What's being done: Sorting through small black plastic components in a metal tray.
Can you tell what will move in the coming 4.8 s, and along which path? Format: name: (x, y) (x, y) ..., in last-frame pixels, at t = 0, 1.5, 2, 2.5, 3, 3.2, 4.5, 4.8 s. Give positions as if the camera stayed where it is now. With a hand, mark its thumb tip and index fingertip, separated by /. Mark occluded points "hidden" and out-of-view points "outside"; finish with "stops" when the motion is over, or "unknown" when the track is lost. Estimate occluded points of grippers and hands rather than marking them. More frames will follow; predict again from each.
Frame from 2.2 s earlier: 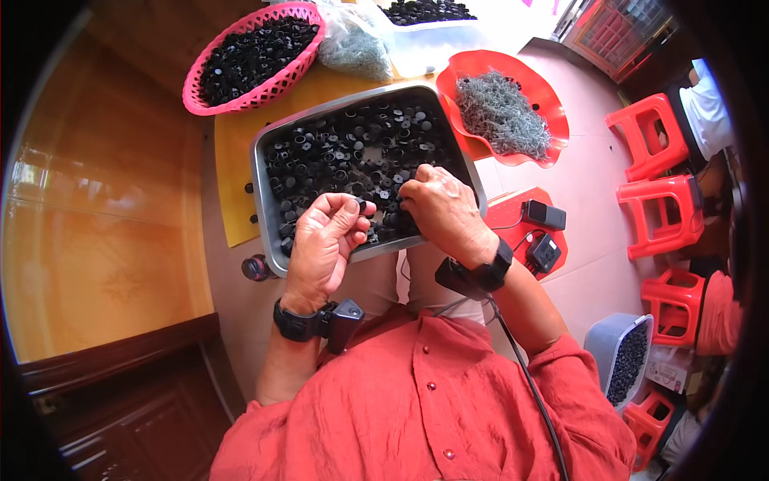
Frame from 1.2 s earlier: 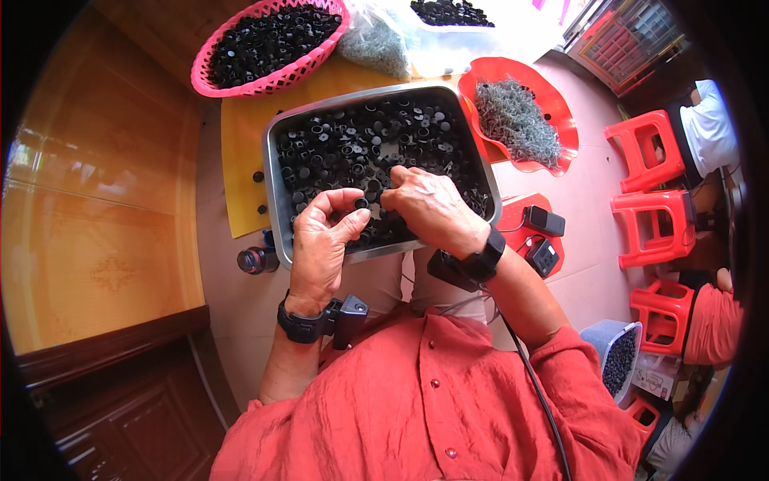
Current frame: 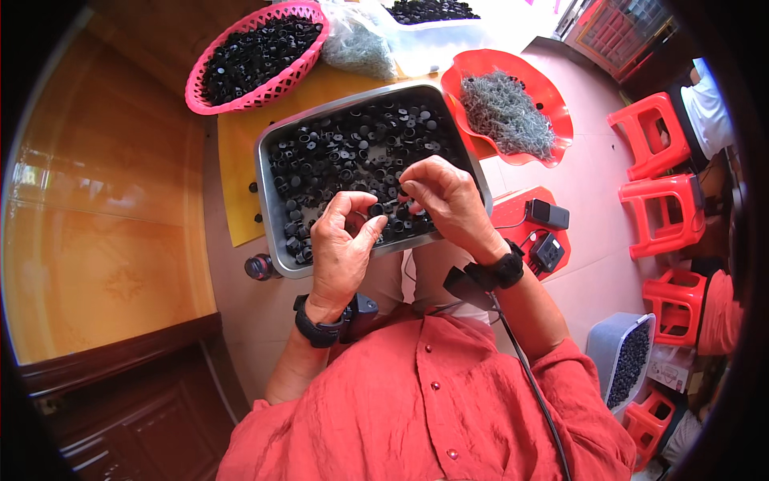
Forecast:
black round plastic cap: (375, 210) (388, 205) (388, 208) (385, 202) (393, 208) (388, 208) stops
small black plastic insert: (402, 192) (425, 185) (399, 211) (403, 205) (402, 206) (401, 207) (389, 206) (390, 209)
left hand: (381, 218)/(373, 204) (378, 202)/(388, 191) (375, 211)/(382, 195) (385, 207)/(378, 186) (393, 221)/(394, 194) (388, 218)/(388, 198) (381, 218)/(368, 185) (390, 224)/(373, 185)
right hand: (407, 185)/(404, 181) (431, 189)/(421, 177) (405, 219)/(402, 206) (409, 216)/(409, 204) (408, 210)/(408, 199) (409, 210)/(408, 199) (399, 206)/(398, 199) (398, 213)/(395, 206)

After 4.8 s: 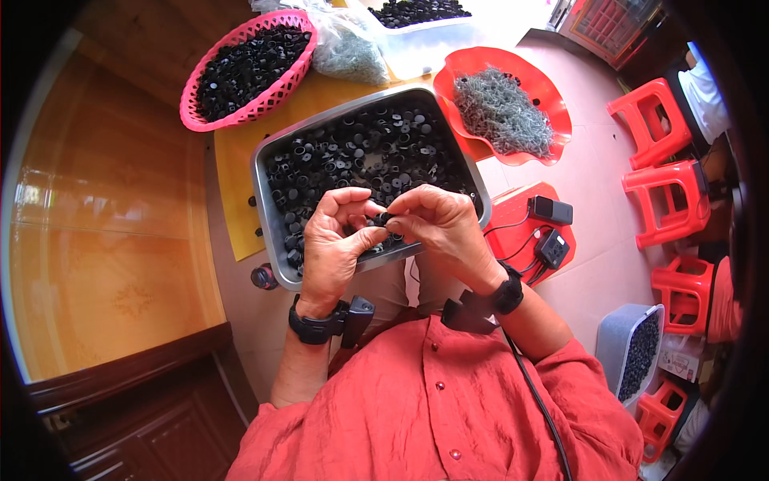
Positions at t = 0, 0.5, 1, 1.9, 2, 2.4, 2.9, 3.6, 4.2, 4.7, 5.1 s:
black round plastic cap: (381, 220) (387, 228) (391, 236) hidden hidden hidden hidden hidden hidden hidden hidden
small black plastic insert: (387, 218) (393, 228) (397, 236) hidden hidden hidden hidden hidden hidden hidden hidden
small metal spring clip: hidden hidden hidden hidden hidden hidden hidden (342, 217) (367, 222) (373, 225) (372, 228)
left hand: (388, 232)/(369, 194) (393, 240)/(374, 200) (389, 245)/(380, 209) (364, 219)/(358, 201) (350, 221)/(351, 201) (344, 220)/(350, 203) (354, 221)/(344, 203) (340, 220)/(335, 210) (374, 232)/(360, 213) stops
right hand: (395, 222)/(392, 214) (402, 228)/(396, 220) (405, 236)/(404, 230) (475, 48)/(453, 45) (455, 60)/(427, 62) (401, 216)/(399, 203) (397, 210)/(392, 207) (401, 208)/(398, 204) (377, 218)/(377, 214) (385, 227)/(385, 221) (387, 230)/(387, 226)

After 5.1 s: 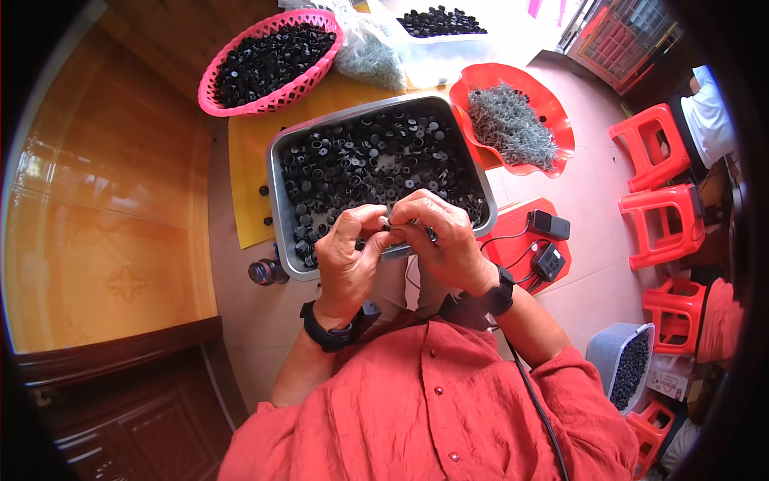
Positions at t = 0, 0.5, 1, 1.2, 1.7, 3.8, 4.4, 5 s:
small metal spring clip: (386, 222) (392, 220) (393, 210) (406, 194) hidden hidden hidden hidden
small black plastic insert: (387, 226) (392, 223) (387, 214) (386, 216) (400, 220) (494, 227) (541, 297) (542, 320)
left hand: (388, 232)/(380, 209) (394, 225)/(392, 216) (389, 219)/(383, 201) (388, 223)/(381, 198) (394, 228)/(396, 212) (364, 177)/(357, 164) (354, 159)/(348, 159) (361, 181)/(351, 179)
right hand: (400, 226)/(401, 221) (402, 217)/(405, 214) (403, 206)/(404, 209) (413, 196)/(414, 197) (406, 211)/(406, 215) (511, 224)/(502, 221) (558, 298)/(550, 291) (550, 325)/(546, 318)

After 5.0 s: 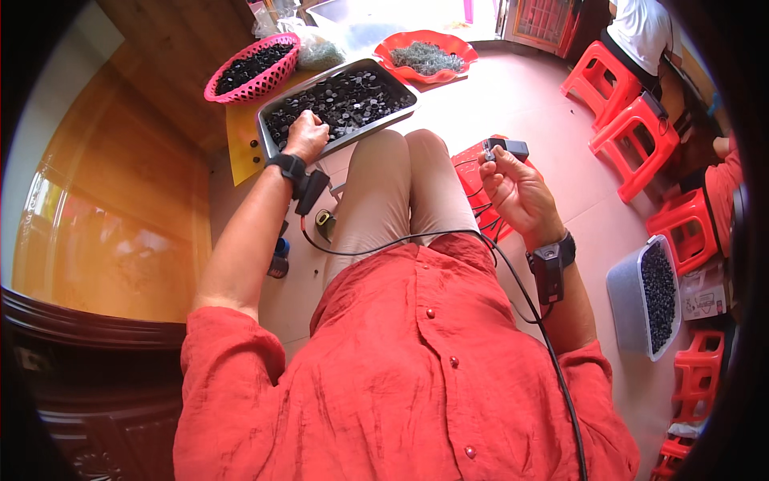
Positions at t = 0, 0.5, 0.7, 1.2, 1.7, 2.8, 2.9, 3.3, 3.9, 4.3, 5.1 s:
small black plastic insert: (490, 154) (494, 168) (495, 170) (500, 176) (484, 152) (441, 112) (443, 113) (509, 93) hidden hidden (417, 102)
black round plastic cap: hidden hidden hidden hidden (341, 138) (338, 158) (338, 158) (217, 188) (229, 194) (227, 198) (333, 118)
left hand: (326, 124)/(320, 126) (348, 146)/(349, 141) (347, 145)/(345, 138) (346, 143)/(338, 135) (343, 145)/(337, 137) (340, 164)/(333, 148) (339, 165)/(333, 150) (221, 185)/(218, 188) (228, 192)/(229, 197) (226, 197)/(229, 200) (336, 125)/(327, 115)
right hand: (500, 154)/(494, 153) (505, 168)/(499, 165) (504, 170)/(498, 168) (514, 174)/(501, 174) (494, 157)/(489, 151) (447, 105)/(443, 110) (449, 107)/(444, 111) (508, 94)/(501, 93) (476, 96)/(476, 94) (483, 84)/(480, 86) (424, 99)/(420, 98)

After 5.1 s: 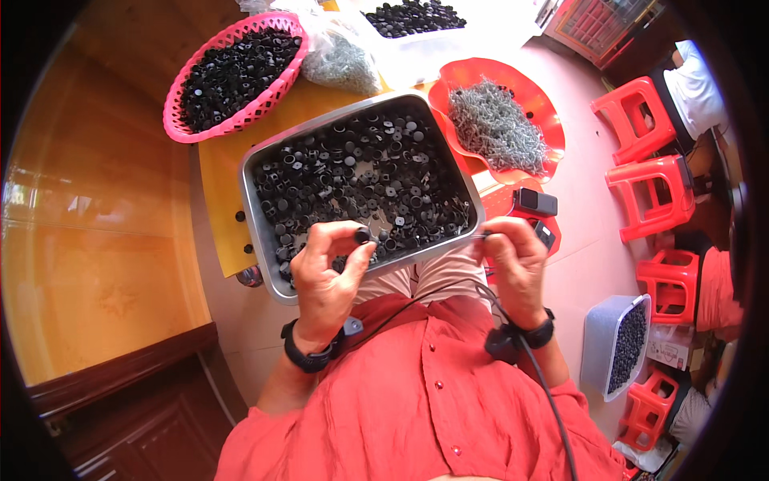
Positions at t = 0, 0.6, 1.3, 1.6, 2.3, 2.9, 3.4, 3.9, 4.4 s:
small black plastic insert: (483, 234) (409, 237) (409, 232) (403, 232) (406, 236) (417, 240) (421, 241) (422, 244) (428, 249)
black round plastic cap: (363, 236) (404, 238) (389, 233) (393, 234) (399, 236) (411, 240) (414, 239) (416, 243) (422, 248)
left hand: (367, 247)/(355, 232) (402, 250)/(395, 234) (380, 238)/(384, 222) (384, 241)/(385, 223) (396, 246)/(390, 224) (412, 254)/(400, 215) (414, 252)/(401, 215) (413, 252)/(401, 218) (422, 255)/(402, 228)
right hand: (493, 237)/(487, 227) (417, 248)/(416, 237) (414, 239)/(416, 227) (409, 241)/(413, 228) (412, 242)/(413, 234) (428, 241)/(419, 233) (432, 244)/(420, 235) (434, 244)/(430, 239) (435, 243)/(436, 239)

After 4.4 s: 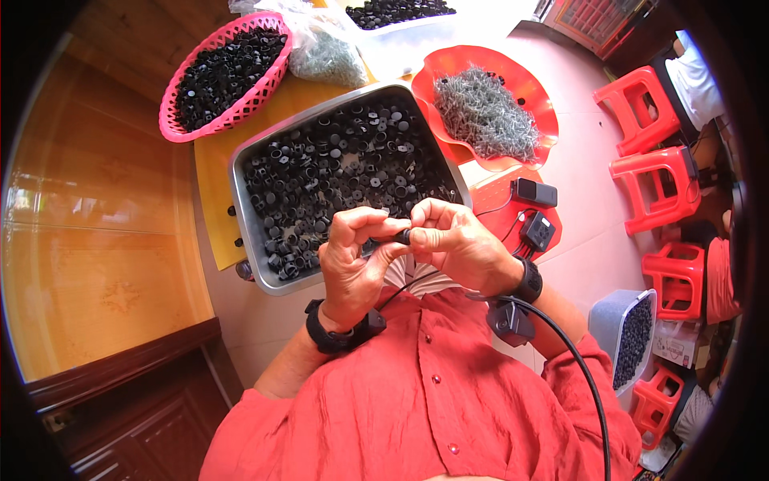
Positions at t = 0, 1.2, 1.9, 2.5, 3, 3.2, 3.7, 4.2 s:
small black plastic insert: hidden hidden (416, 183) (412, 262) (420, 250) (414, 236) (399, 234) (457, 199)
left hand: (403, 243)/(379, 217) (370, 202)/(357, 182) (355, 219)/(350, 199) (348, 238)/(338, 231) (369, 224)/(366, 209) (371, 229)/(369, 210) (370, 239)/(368, 222) (376, 223)/(373, 200)
right hand: (414, 231)/(416, 227) (401, 196)/(389, 178) (419, 189)/(422, 179) (416, 268)/(412, 254) (424, 260)/(416, 250) (421, 242)/(412, 230) (406, 241)/(399, 222) (460, 207)/(460, 194)

